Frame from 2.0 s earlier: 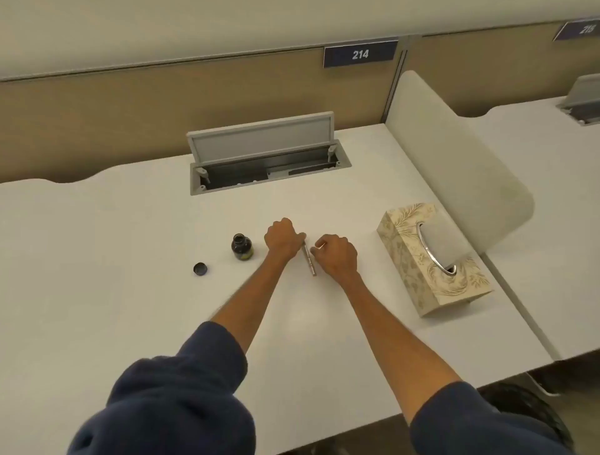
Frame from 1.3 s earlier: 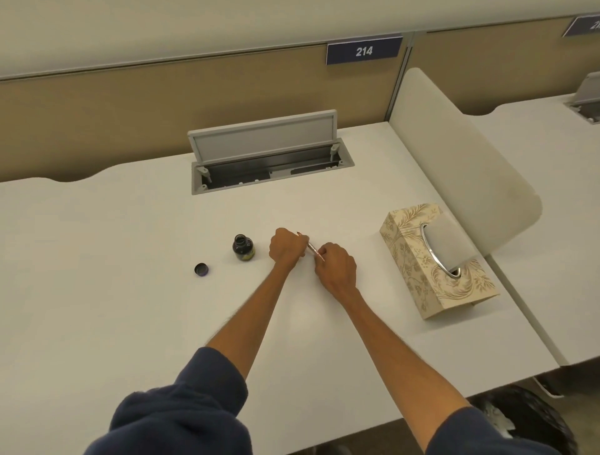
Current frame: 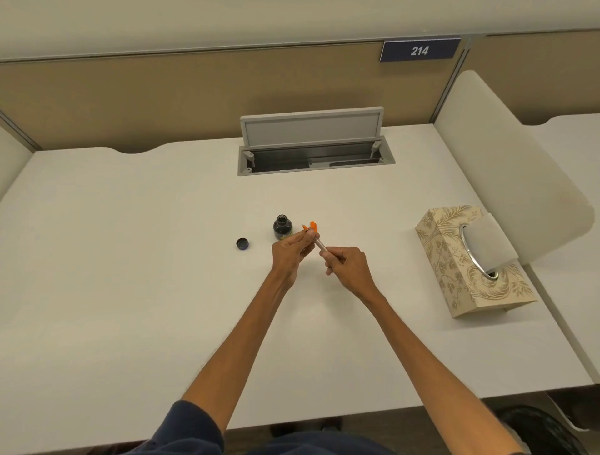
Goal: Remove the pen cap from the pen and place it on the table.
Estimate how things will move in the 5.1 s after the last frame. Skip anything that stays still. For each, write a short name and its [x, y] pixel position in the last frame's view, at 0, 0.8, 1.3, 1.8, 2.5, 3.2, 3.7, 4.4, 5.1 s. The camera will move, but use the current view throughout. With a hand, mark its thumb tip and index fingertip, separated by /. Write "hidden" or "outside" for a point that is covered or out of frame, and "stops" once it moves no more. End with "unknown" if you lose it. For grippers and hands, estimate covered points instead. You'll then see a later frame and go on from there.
right hand: [325, 252]/[321, 259] [326, 249]/[327, 245] stops

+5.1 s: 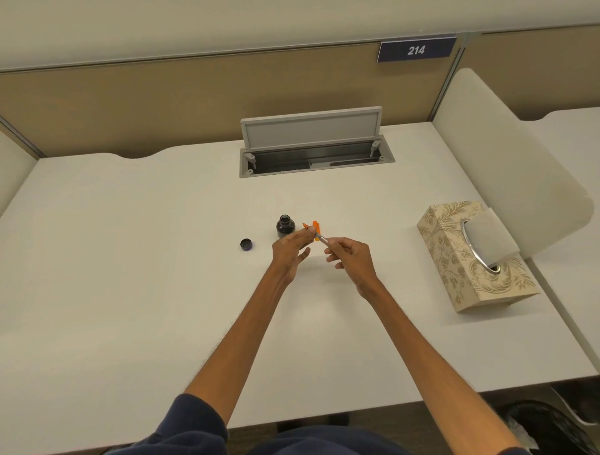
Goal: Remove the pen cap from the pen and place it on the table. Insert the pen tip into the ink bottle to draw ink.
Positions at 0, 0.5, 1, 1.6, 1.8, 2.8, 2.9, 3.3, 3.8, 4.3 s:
fountain pen nib section with ink converter: [312, 231] [312, 232] [300, 235] [320, 268] [320, 274] [315, 271] [316, 270] [310, 243] [309, 209] [291, 198]
silver pen barrel: [327, 243] [327, 245] [334, 251] [352, 237] [356, 238] [353, 241] [353, 240] [346, 245] stops
left hand: [314, 232]/[314, 232] [311, 230]/[312, 232] [290, 221]/[296, 224] [319, 252]/[319, 253] [318, 257]/[318, 258] [314, 253]/[313, 255] [313, 252]/[313, 255] [302, 231]/[304, 236] [288, 217]/[283, 219] [285, 204]/[287, 201]
right hand: [332, 242]/[327, 242] [331, 246]/[326, 246] [337, 254]/[332, 250] [350, 239]/[351, 239] [353, 239]/[355, 240] [348, 237]/[355, 243] [348, 237]/[358, 242] [330, 248]/[334, 248] [329, 206]/[329, 206] [291, 181]/[294, 182]

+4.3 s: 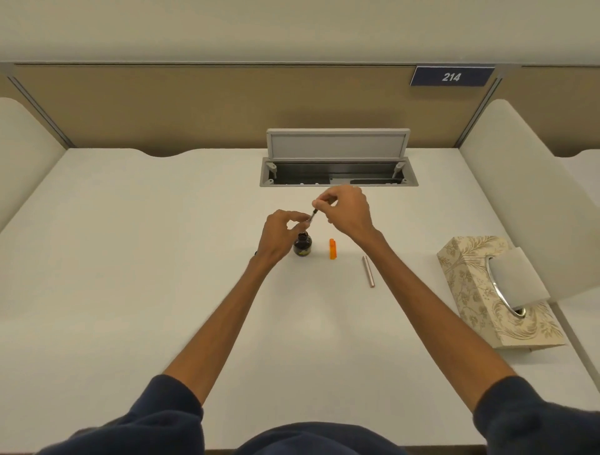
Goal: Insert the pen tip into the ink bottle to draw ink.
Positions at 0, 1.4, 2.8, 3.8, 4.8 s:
fountain pen nib section with ink converter: [313, 215] [303, 222] stops
left hand: [306, 221]/[308, 217] [302, 228]/[301, 228] stops
right hand: [315, 199]/[318, 199] [298, 207]/[302, 207] stops

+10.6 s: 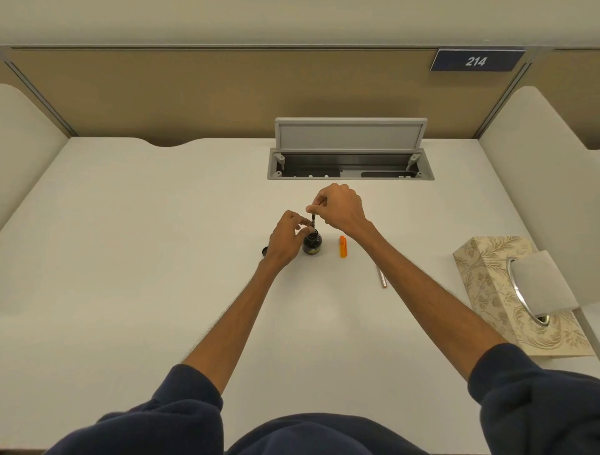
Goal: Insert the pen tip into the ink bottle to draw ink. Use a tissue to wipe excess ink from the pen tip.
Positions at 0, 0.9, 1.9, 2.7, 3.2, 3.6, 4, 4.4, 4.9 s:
fountain pen nib section with ink converter: [313, 221] [313, 222] [314, 221] [320, 219] [336, 230] [339, 239] [344, 244] [350, 252] [365, 261]
left hand: [311, 227]/[310, 226] [310, 226]/[308, 225] [311, 227]/[310, 226] [313, 224]/[313, 219] [323, 241]/[324, 243] [324, 233]/[328, 238] [337, 232]/[337, 233] [346, 237]/[347, 240] [363, 246]/[362, 249]
right hand: [309, 204]/[317, 205] [312, 208]/[314, 207] [312, 205]/[316, 205] [325, 203]/[328, 206] [357, 234]/[355, 233] [354, 256]/[349, 258] [353, 265]/[346, 268] [380, 264]/[377, 271] [406, 255]/[408, 259]

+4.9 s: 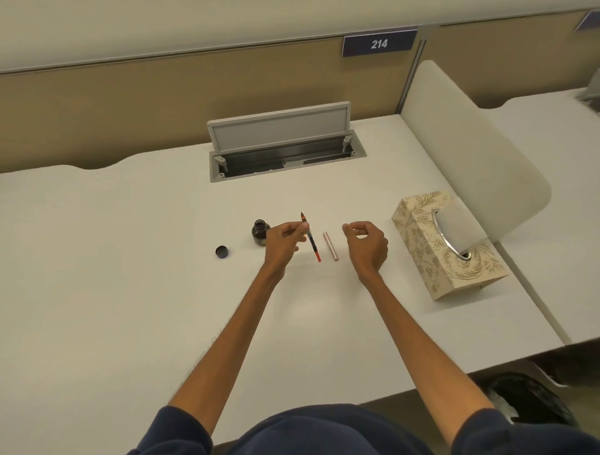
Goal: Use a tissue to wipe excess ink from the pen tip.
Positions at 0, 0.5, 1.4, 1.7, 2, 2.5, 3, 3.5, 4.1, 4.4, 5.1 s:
fountain pen nib section with ink converter: [311, 238] [365, 240] [386, 240] [377, 235] [368, 242] [349, 255] [339, 253] [335, 253] stops
white tissue: [460, 225] [442, 228] [462, 218] [427, 211] [373, 212] [347, 217] [344, 221] [340, 228] stops
left hand: [306, 224]/[307, 227] [364, 225]/[363, 229] [385, 226]/[384, 230] [374, 219]/[375, 224] [367, 226]/[371, 230] [353, 234]/[359, 238] [346, 240]/[351, 238] [340, 243]/[342, 241] [341, 241]/[344, 242] [342, 244]/[348, 245] [338, 247]/[343, 245]
right hand: [347, 225]/[351, 229] [430, 218]/[434, 218] [485, 232]/[484, 229] [448, 226]/[445, 224] [390, 225]/[388, 223] [357, 231]/[347, 221] [358, 224]/[347, 220] [352, 225]/[351, 218] [349, 232]/[348, 214] [354, 230]/[350, 221] [358, 235]/[351, 222]

